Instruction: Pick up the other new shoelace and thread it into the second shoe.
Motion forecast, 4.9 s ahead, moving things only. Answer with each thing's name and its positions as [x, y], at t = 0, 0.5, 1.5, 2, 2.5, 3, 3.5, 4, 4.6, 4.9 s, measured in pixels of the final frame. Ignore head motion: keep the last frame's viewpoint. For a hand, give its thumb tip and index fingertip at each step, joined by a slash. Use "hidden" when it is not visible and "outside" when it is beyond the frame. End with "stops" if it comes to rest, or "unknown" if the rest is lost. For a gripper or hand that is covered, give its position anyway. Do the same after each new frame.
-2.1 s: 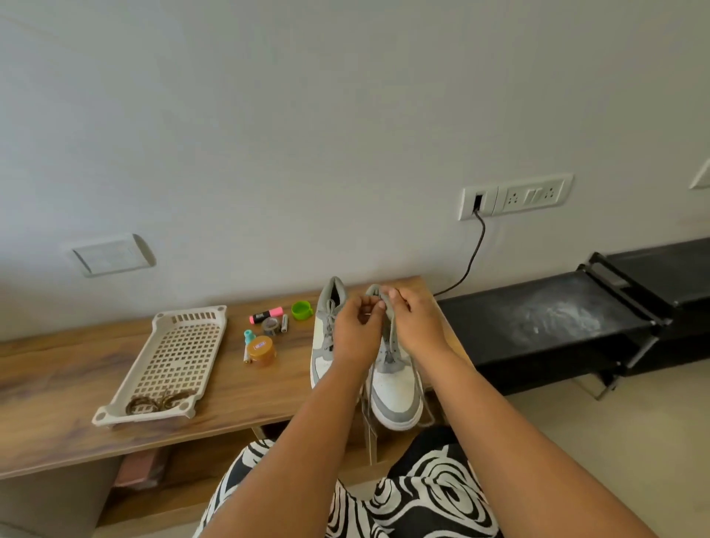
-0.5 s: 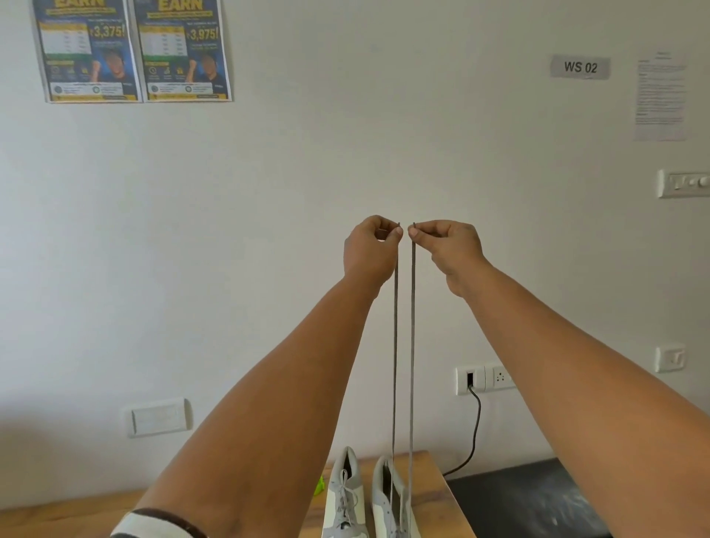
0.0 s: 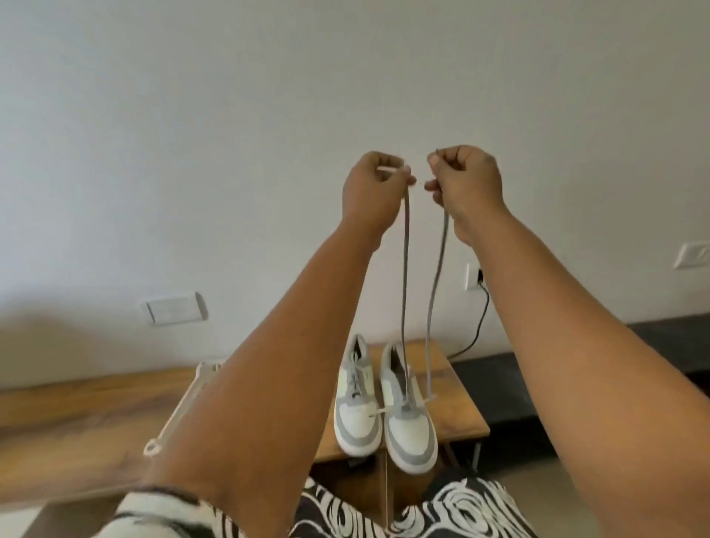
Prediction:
grey shoelace: [417, 300] [405, 404] [400, 407] [400, 410] [394, 407] [397, 407] [395, 404] [397, 407] [409, 398] [402, 402]
white and grey sneaker: [406, 410] [406, 410] [406, 410] [399, 397] [398, 401] stops
left hand: [403, 168]/[403, 168] [378, 395]/[376, 395] [398, 400]/[389, 394] [391, 399]/[390, 397] [376, 386]/[379, 390] [390, 392]/[383, 401] [366, 376]/[361, 397] [391, 399]/[387, 400] [390, 398]/[393, 395] [386, 402]/[394, 392]
right hand: [433, 157]/[429, 160] [412, 390]/[413, 390] [406, 404]/[400, 403] [399, 405]/[397, 406] [398, 404]/[395, 403] [398, 402]/[397, 407] [398, 402]/[396, 405] [398, 402]/[397, 405] [436, 387]/[428, 389] [406, 392]/[405, 378]

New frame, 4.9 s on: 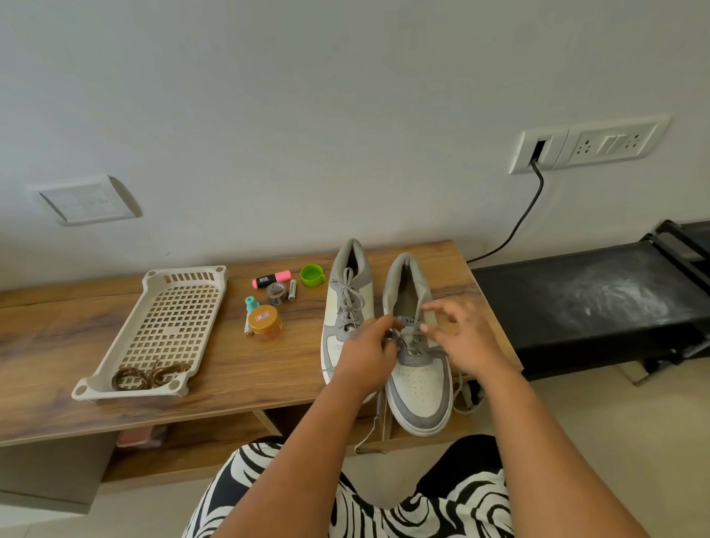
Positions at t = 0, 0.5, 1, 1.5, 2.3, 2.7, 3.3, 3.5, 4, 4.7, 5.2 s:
grey shoelace: [414, 338] [409, 339] [414, 338] [390, 352] [406, 348] [407, 350] [405, 348] [406, 348] [406, 348] [409, 345] [417, 342]
left hand: [391, 338]/[404, 324] [389, 339]/[402, 316] [401, 305]/[398, 331] [383, 343]/[388, 336] [393, 333]/[386, 343] [396, 347]/[389, 336] [391, 333]/[391, 335] [393, 334]/[392, 336] [393, 331]/[392, 333] [408, 343]/[416, 314] [392, 336]/[408, 323]
right hand: [420, 325]/[420, 305] [412, 327]/[412, 330] [418, 308]/[414, 313] [383, 371]/[386, 363] [418, 336]/[405, 326] [413, 337]/[404, 327] [415, 333]/[406, 327] [415, 334]/[406, 328] [413, 334]/[403, 328] [412, 345]/[404, 336] [437, 319]/[435, 320]

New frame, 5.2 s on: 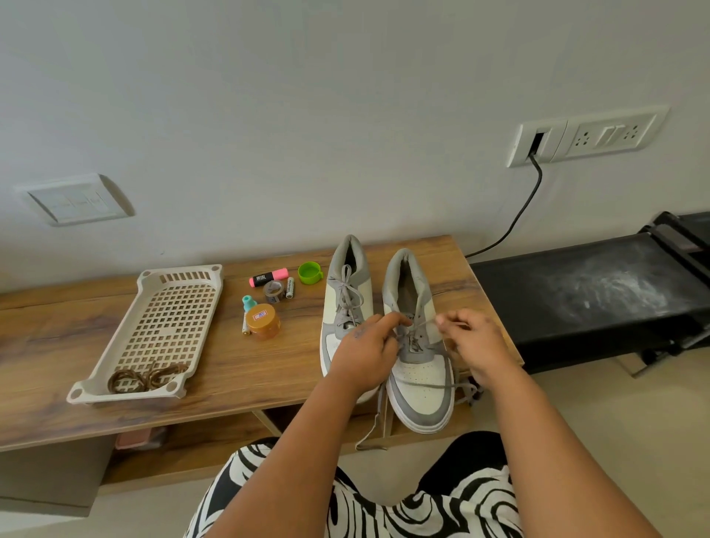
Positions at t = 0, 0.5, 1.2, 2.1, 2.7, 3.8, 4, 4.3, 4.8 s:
left hand: [392, 333]/[407, 320] [389, 335]/[408, 321] [407, 334]/[412, 316] [420, 344]/[413, 315] [426, 347]/[411, 314] [425, 349]/[412, 312] [437, 349]/[413, 314] [435, 346]/[411, 313] [420, 343]/[405, 337]
right hand: [437, 315]/[435, 317] [408, 337]/[407, 328] [420, 332]/[413, 320] [421, 337]/[424, 333] [430, 328]/[429, 329] [439, 319]/[436, 309] [428, 331]/[425, 315] [439, 314]/[436, 315] [440, 324]/[441, 324]

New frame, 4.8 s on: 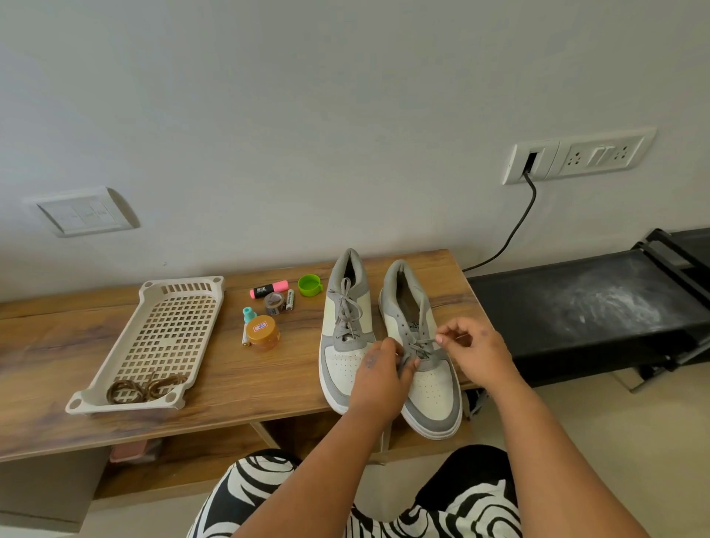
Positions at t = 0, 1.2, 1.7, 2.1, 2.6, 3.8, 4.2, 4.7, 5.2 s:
grey shoelace: [419, 347] [413, 349] [418, 349] [423, 349] [417, 360] [395, 349] [413, 360] [438, 350] [439, 352]
left hand: [418, 356]/[403, 349] [406, 346]/[412, 357] [401, 344]/[404, 353] [407, 361]/[401, 372] [385, 367]/[400, 389] [381, 336]/[388, 357] [402, 342]/[399, 367] [434, 336]/[410, 320] [427, 323]/[421, 332]
right hand: [437, 337]/[439, 337] [414, 339]/[412, 340] [418, 318]/[415, 339] [461, 313]/[462, 292] [432, 358]/[413, 341] [401, 348]/[398, 348] [414, 357]/[416, 319] [456, 341]/[454, 354] [447, 345]/[456, 349]

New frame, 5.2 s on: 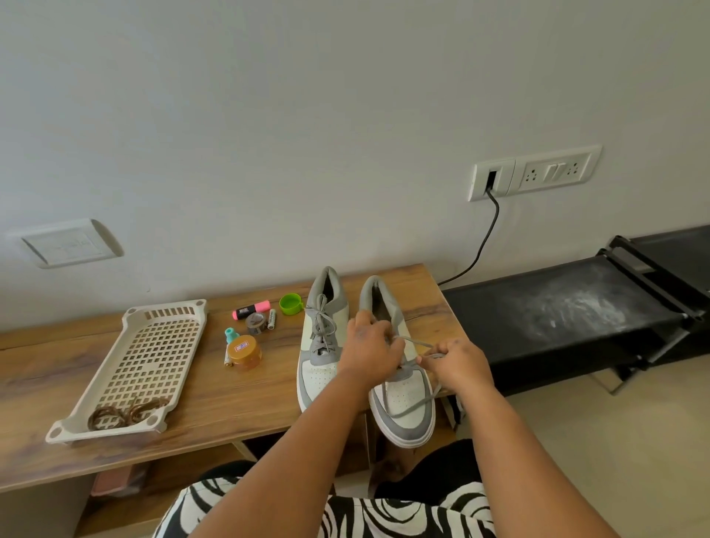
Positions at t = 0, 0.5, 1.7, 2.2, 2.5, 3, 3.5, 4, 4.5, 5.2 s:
grey shoelace: [410, 361] [387, 359] [397, 364] [396, 362] [385, 358] [388, 362] [376, 355] [387, 360] [373, 349] [381, 355]
left hand: [398, 333]/[393, 342] [285, 333]/[278, 328] [397, 351]/[396, 360] [391, 336]/[395, 339] [336, 294]/[348, 289] [388, 347]/[385, 342] [343, 277]/[350, 284] [381, 341]/[379, 341] [303, 288]/[311, 296] [368, 312]/[368, 320]
right hand: [418, 353]/[427, 357] [411, 344]/[418, 350] [397, 352]/[399, 357] [406, 334]/[391, 307] [405, 335]/[392, 310] [401, 331]/[388, 313] [396, 343]/[392, 315] [406, 334]/[390, 314] [408, 336]/[390, 315] [403, 338]/[391, 313]

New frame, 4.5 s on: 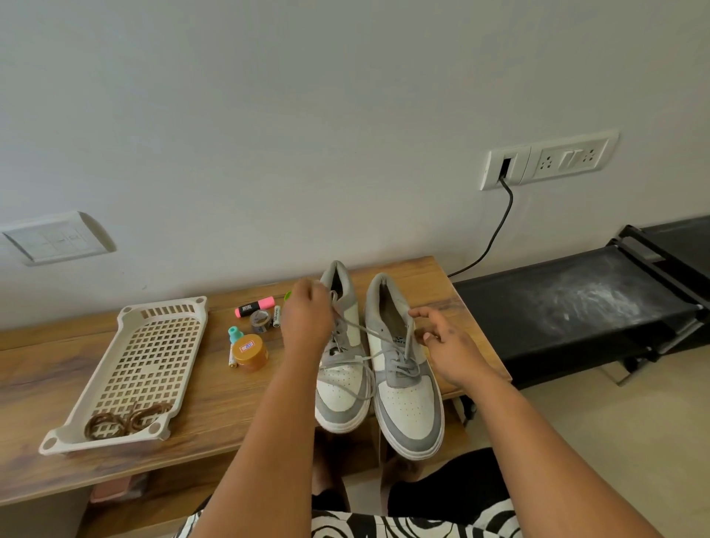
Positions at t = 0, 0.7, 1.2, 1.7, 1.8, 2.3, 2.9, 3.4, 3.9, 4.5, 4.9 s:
grey shoelace: [390, 349] [399, 355] [397, 355] [393, 353] [392, 352] [397, 352] [398, 354] [401, 345] [397, 359] [405, 359] [403, 363]
left hand: [314, 285]/[323, 293] [384, 310]/[383, 318] [392, 320]/[380, 322] [375, 313]/[375, 326] [379, 319]/[376, 334] [387, 307]/[391, 331] [307, 296]/[316, 315] [372, 319]/[375, 337] [375, 335]/[376, 347] [391, 350]/[387, 357] [390, 409]/[377, 403]
right hand: [426, 334]/[406, 312] [420, 336]/[407, 310] [418, 338]/[404, 303] [395, 398]/[398, 314] [395, 399]/[397, 314] [416, 347]/[392, 336] [482, 315]/[472, 333] [435, 308]/[426, 327] [396, 340]/[395, 355] [412, 344]/[415, 348] [398, 340]/[395, 343]

